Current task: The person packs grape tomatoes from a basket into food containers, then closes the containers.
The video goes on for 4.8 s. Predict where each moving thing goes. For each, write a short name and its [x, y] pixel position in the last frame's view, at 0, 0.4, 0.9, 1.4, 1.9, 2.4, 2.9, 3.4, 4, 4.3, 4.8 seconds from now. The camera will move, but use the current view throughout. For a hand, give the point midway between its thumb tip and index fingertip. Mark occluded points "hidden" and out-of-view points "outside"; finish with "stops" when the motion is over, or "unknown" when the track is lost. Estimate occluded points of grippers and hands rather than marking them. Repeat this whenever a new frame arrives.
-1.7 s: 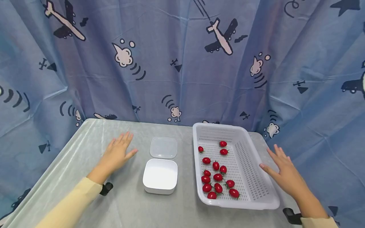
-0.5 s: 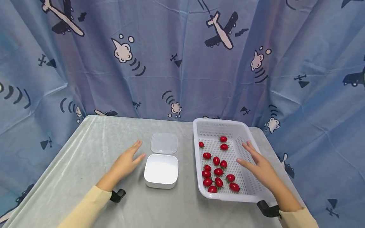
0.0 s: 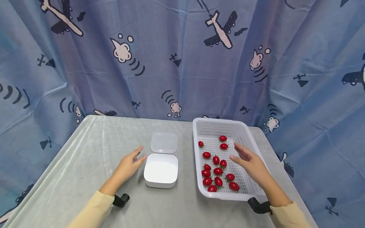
left hand: [151, 150] [152, 152] [154, 155] stops
right hand: [238, 149] [235, 144] [234, 132] [230, 129] [226, 130] [222, 134] [216, 133] [211, 136] [206, 141] [205, 142] [207, 136]

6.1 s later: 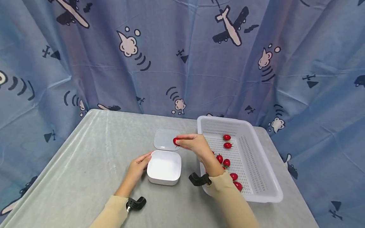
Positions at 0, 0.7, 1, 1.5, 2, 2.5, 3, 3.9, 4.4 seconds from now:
small red grape tomato: [176, 141] [158, 155] [156, 162] [154, 167] [154, 169] stops
right hand: [183, 140] [163, 153] [161, 161] [159, 168] [159, 169] [161, 162] [170, 153] [226, 120] [233, 125]

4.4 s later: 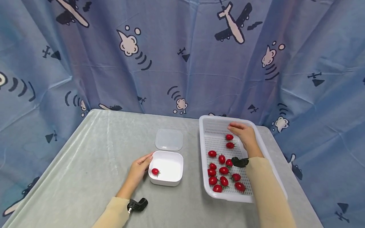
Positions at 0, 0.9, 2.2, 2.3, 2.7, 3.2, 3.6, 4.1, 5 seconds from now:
red grape tomato: [230, 145] [230, 145] [217, 129] [213, 128] [197, 131] [183, 134] [169, 144] [160, 153] [158, 162]
right hand: [236, 125] [236, 139] [223, 128] [219, 127] [204, 130] [189, 133] [175, 143] [166, 153] [163, 162]

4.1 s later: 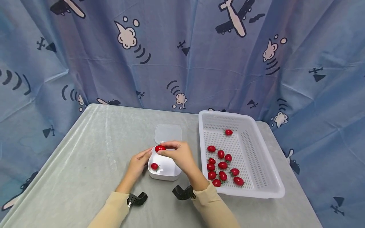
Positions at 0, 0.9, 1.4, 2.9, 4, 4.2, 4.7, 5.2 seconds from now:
red grape tomato: [160, 149] [158, 157] [157, 158] [159, 155] stops
right hand: [165, 149] [163, 157] [161, 159] [213, 118] [236, 119] [236, 124] [238, 127] [233, 131]

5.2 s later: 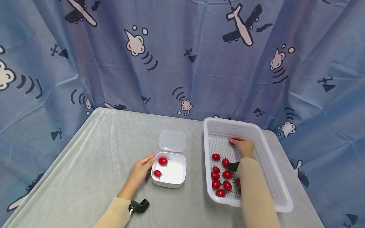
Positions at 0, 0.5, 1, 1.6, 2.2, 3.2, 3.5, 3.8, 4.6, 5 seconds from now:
red grape tomato: [233, 140] [233, 138] [228, 129] [207, 133] [180, 151] [164, 164] [163, 166] stops
right hand: [239, 139] [237, 137] [234, 126] [213, 131] [185, 150] [168, 163] [167, 165] [167, 166] [173, 155] [195, 141]

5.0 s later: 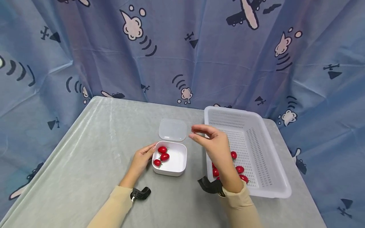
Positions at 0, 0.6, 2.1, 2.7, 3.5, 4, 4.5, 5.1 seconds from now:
red grape tomato: [216, 146] [216, 146] [216, 145] [218, 132] [197, 128] [185, 134] [172, 147] [171, 150]
right hand: [197, 131] [229, 123] [222, 143] [225, 132] [204, 127] [191, 134] [177, 147] [176, 150]

